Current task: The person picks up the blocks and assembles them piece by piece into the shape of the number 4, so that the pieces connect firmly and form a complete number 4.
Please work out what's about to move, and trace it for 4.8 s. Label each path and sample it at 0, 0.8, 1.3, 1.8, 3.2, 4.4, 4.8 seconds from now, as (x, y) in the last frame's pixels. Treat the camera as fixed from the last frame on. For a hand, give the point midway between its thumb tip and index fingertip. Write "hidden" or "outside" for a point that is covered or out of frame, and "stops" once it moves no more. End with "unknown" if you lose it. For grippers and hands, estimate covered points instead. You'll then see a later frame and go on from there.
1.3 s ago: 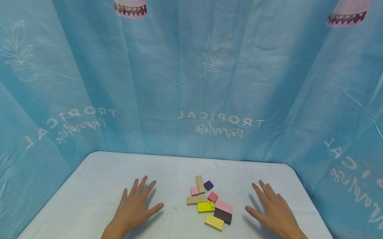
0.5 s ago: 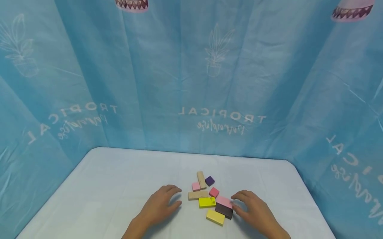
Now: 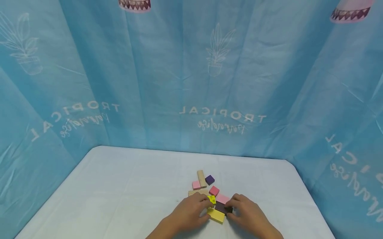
pale yellow rectangular block: (217, 216) (212, 216) (207, 218) (203, 219) (204, 227) (204, 231) (203, 233)
left hand: (208, 210) (208, 218) (202, 218) (199, 219) (202, 227) (202, 230) (202, 232)

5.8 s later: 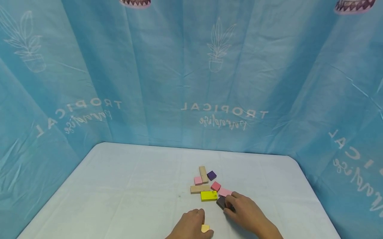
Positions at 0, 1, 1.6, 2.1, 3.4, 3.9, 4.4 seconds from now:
left hand: (204, 228) (203, 222) (203, 200) (206, 196) stops
right hand: (220, 209) (220, 209) (220, 209) (220, 208) (218, 207) (217, 208) (210, 210)

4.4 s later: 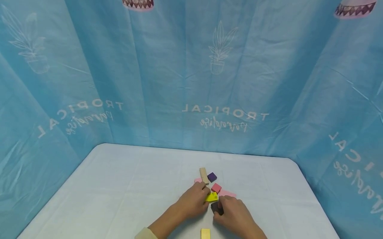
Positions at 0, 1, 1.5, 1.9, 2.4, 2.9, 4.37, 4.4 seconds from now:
dark brown rectangular block: (217, 208) (210, 215) (208, 216) stops
right hand: (211, 211) (204, 213) (202, 215) (201, 216) (200, 216) (199, 217) (197, 236) (197, 236)

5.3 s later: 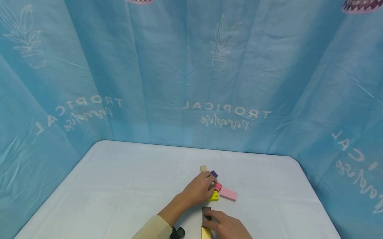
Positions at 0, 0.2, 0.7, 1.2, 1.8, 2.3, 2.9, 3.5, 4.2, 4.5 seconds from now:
coral red square block: (218, 187) (218, 187) (217, 187) (217, 186) (213, 187) (204, 192) (202, 201) (204, 202) stops
left hand: (211, 185) (212, 184) (215, 186) (214, 185) (209, 188) (201, 192) (200, 201) (201, 202) stops

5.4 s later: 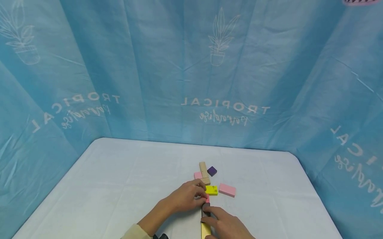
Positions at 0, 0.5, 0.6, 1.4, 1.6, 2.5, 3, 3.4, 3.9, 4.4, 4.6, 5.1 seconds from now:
bright yellow patterned block: (211, 190) (210, 190) (210, 190) (210, 190) (211, 190) (209, 189) (207, 189) (203, 188) (198, 188) (193, 189) (192, 190) (192, 195)
left hand: (202, 198) (203, 189) (203, 189) (202, 188) (201, 189) (200, 188) (199, 188) (194, 187) (189, 187) (185, 189) (184, 190) (184, 194)

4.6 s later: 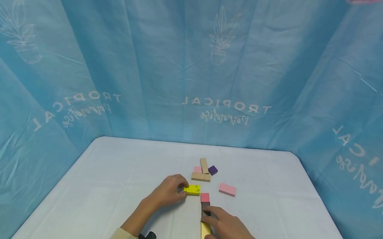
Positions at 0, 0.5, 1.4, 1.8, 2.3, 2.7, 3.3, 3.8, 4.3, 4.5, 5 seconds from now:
left hand: (184, 189) (185, 194) (185, 198) (189, 199) (201, 213) (202, 213) stops

